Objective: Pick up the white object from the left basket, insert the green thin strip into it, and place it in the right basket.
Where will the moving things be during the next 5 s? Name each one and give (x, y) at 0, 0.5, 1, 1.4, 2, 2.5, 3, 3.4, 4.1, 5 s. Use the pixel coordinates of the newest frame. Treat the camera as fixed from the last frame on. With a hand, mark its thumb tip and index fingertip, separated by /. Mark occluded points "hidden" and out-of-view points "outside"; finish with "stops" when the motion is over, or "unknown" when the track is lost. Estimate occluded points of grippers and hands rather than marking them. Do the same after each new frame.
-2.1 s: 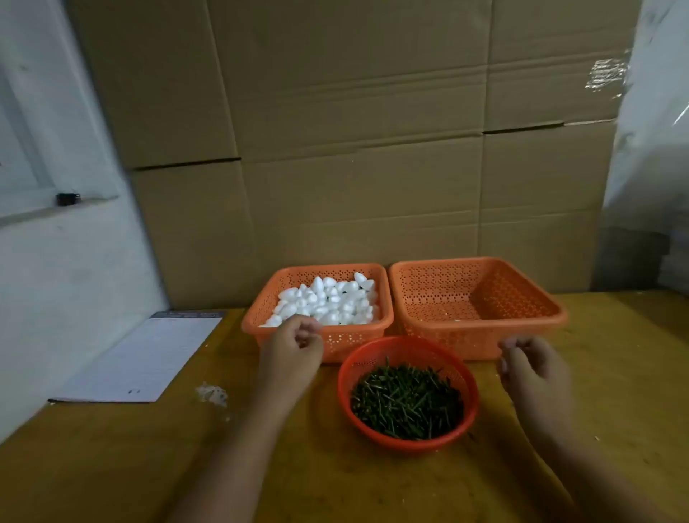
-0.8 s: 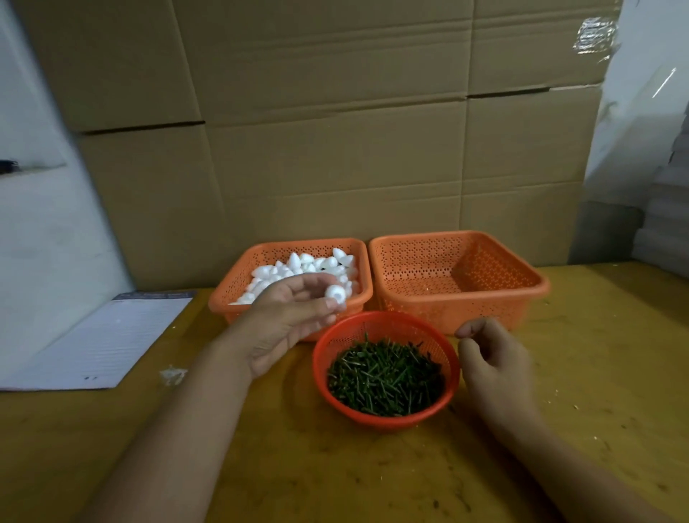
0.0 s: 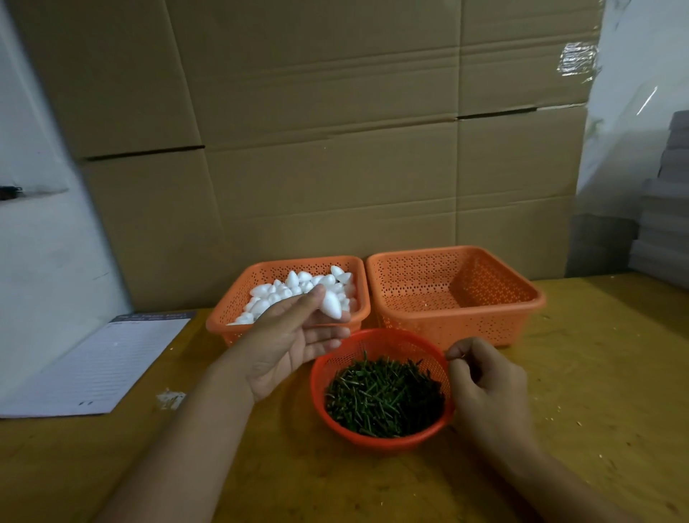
white foam bud: (331, 305) (334, 308) (329, 306) (330, 306) (332, 305) (331, 303) (334, 306) (336, 306) (343, 308) (352, 305)
thin green stem: hidden hidden hidden hidden hidden hidden hidden (378, 363) (369, 325) (371, 320)
left hand: (327, 284)/(347, 300) (329, 307)/(338, 298) (334, 304)/(345, 302) (329, 310)/(340, 296) (331, 297)/(341, 299) (330, 296)/(339, 298) (335, 300)/(343, 302) (337, 301)/(347, 301) (343, 304)/(351, 298) (353, 314)/(357, 295)
right hand: (453, 360)/(442, 359) (452, 361)/(441, 362) (453, 361)/(442, 362) (454, 361)/(444, 361) (436, 361)/(430, 354) (378, 404)/(372, 380) (387, 398)/(373, 384) (383, 362)/(374, 365) (373, 335)/(369, 344) (378, 325)/(372, 347)

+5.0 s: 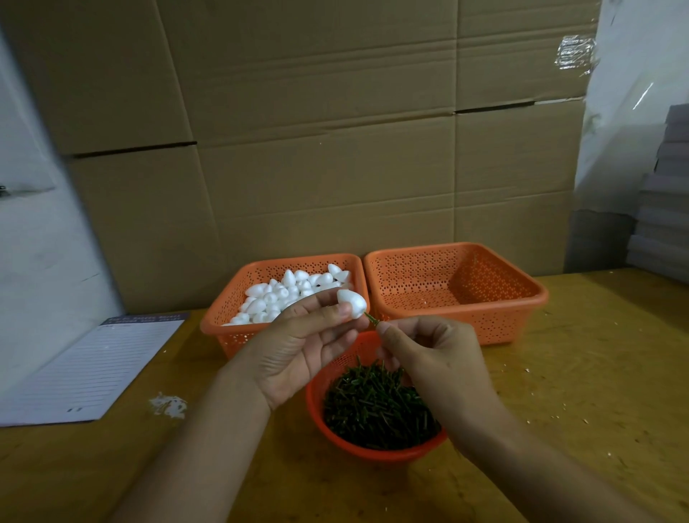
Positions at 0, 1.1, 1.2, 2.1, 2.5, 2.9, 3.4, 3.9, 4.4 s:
white foam bud: (352, 303) (370, 313) (370, 313) (379, 302) (383, 306) (385, 301) (384, 306) stops
thin green stem: (372, 318) (382, 327) stops
left hand: (354, 312)/(357, 292) (375, 325)/(377, 304) (375, 324)/(376, 303) (374, 311)/(377, 293) (385, 319)/(378, 294) (388, 312)/(385, 289) (387, 306)/(376, 287) (381, 315)/(382, 296) (378, 310)/(381, 290)

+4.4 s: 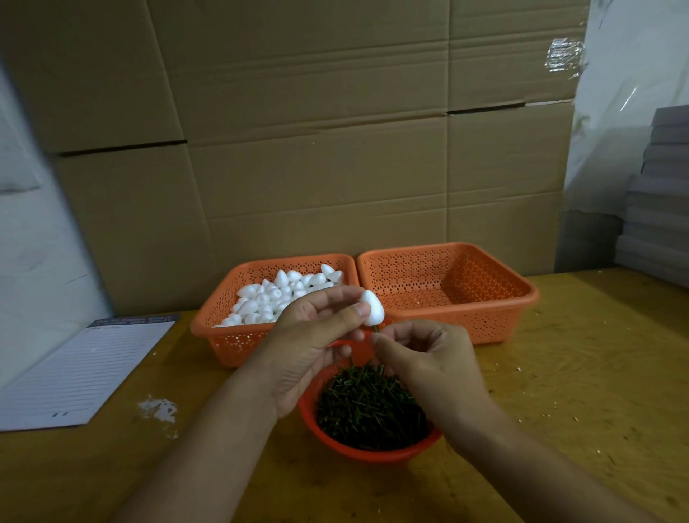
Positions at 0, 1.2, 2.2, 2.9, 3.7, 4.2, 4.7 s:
white foam bud: (371, 308) (384, 302) (429, 261) (417, 296) stops
thin green stem: (376, 329) (384, 320) hidden (406, 304) hidden hidden hidden
white foam bud: hidden hidden hidden hidden (332, 288) (303, 307) (301, 309)
left hand: (370, 311)/(374, 290) (331, 304)/(344, 293) (283, 303)/(289, 289) (298, 301)/(300, 290) (339, 284)/(341, 279) (298, 297)/(309, 294) (301, 282)/(323, 301)
right hand: (372, 335)/(372, 349) (382, 326)/(372, 343) (433, 269)/(438, 287) (375, 390)/(365, 366) (377, 406)/(358, 383) (377, 407)/(359, 385) (379, 407)/(363, 387)

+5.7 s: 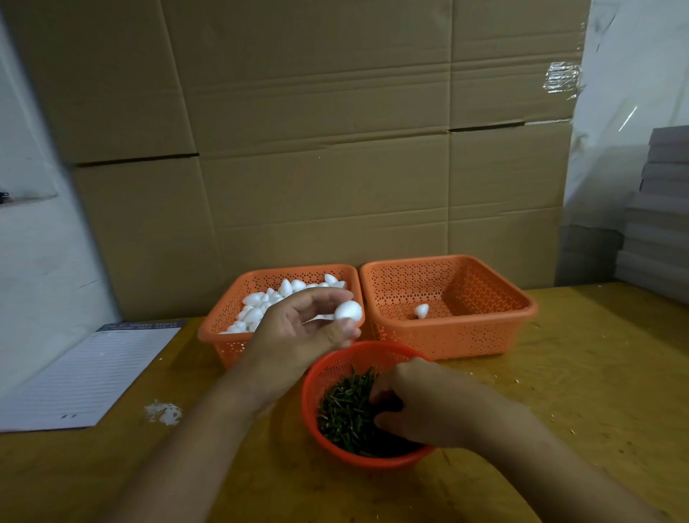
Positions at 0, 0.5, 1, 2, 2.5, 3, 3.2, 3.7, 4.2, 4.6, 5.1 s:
white foam bud: (348, 313) (336, 307) (327, 308) (332, 324) (330, 322) (334, 323) (335, 322) (333, 321) (335, 321) (339, 324) (352, 333)
thin green stem: hidden hidden hidden hidden (375, 337) (366, 338) (366, 333) (365, 334) (350, 345) (355, 340) (363, 346)
left hand: (357, 321)/(357, 299) (330, 284)/(357, 306) (322, 289)/(344, 312) (336, 307)/(342, 320) (330, 306)/(341, 322) (330, 310)/(344, 315) (332, 309)/(345, 314) (330, 310)/(345, 314) (331, 310)/(345, 312) (336, 312)/(350, 315) (350, 326)/(360, 327)
right hand: (374, 410)/(367, 396) (370, 411)/(365, 398) (376, 411)/(365, 400) (380, 352)/(374, 331) (374, 356)/(368, 337) (364, 357)/(356, 342) (362, 349)/(357, 338) (363, 347)/(359, 343) (357, 359)/(356, 359) (363, 350)/(359, 356) (364, 347)/(358, 354)

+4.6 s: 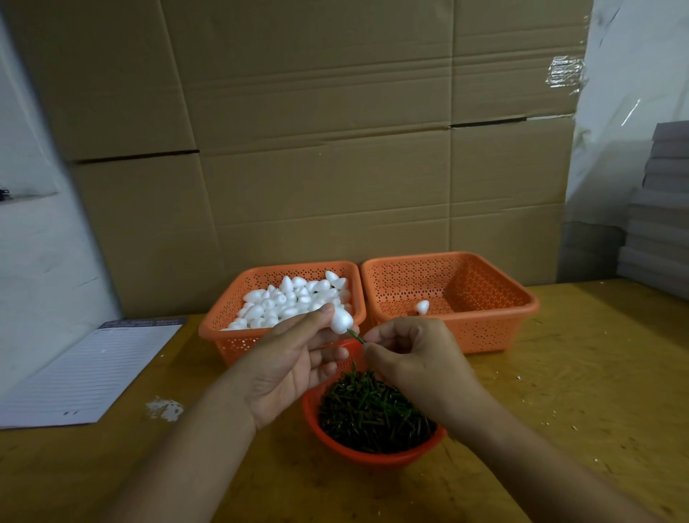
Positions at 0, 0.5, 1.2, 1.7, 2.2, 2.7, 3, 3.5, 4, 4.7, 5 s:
white foam bud: (340, 320) (353, 329) (348, 322) (349, 324) (361, 314) (357, 320) (360, 321) (358, 323) stops
left hand: (337, 308)/(352, 311) (351, 322)/(362, 324) (347, 314)/(359, 321) (349, 314)/(363, 320) (357, 317)/(357, 304) (360, 325)/(363, 314) (359, 325)/(365, 313) (363, 331)/(360, 315) stops

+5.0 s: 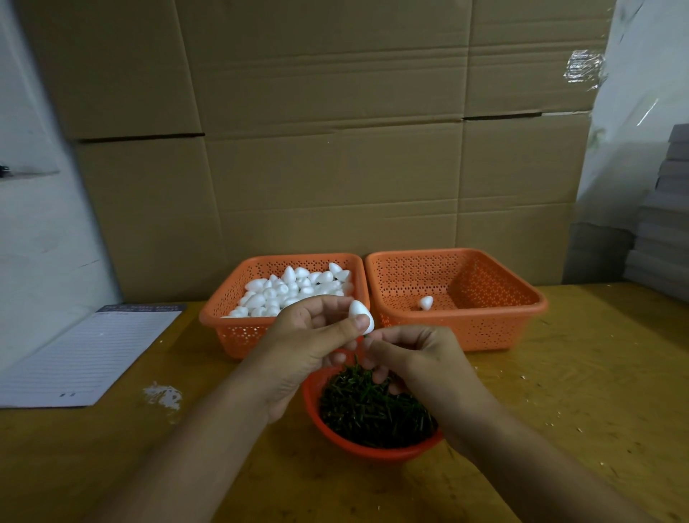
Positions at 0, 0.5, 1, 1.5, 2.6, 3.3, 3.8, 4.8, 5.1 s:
white foam bud: (362, 317) (364, 319) (404, 291) hidden (415, 305) (415, 305) (415, 305) hidden hidden
white foam bud: hidden hidden hidden hidden hidden (313, 292) (319, 294) (334, 302) (333, 302)
left hand: (369, 322)/(366, 306) (365, 325)/(365, 307) (323, 297)/(326, 296) (293, 306)/(298, 298) (295, 306)/(310, 302) (309, 272)/(320, 283) (320, 272)/(328, 285) (333, 288)/(340, 288) (333, 287)/(341, 287)
right hand: (364, 343)/(358, 353) (368, 344)/(360, 353) (404, 308)/(398, 322) (437, 287)/(432, 295) (379, 411)/(367, 387) (383, 407)/(361, 388) (393, 386)/(369, 381) (367, 337)/(361, 345) (364, 334)/(363, 347)

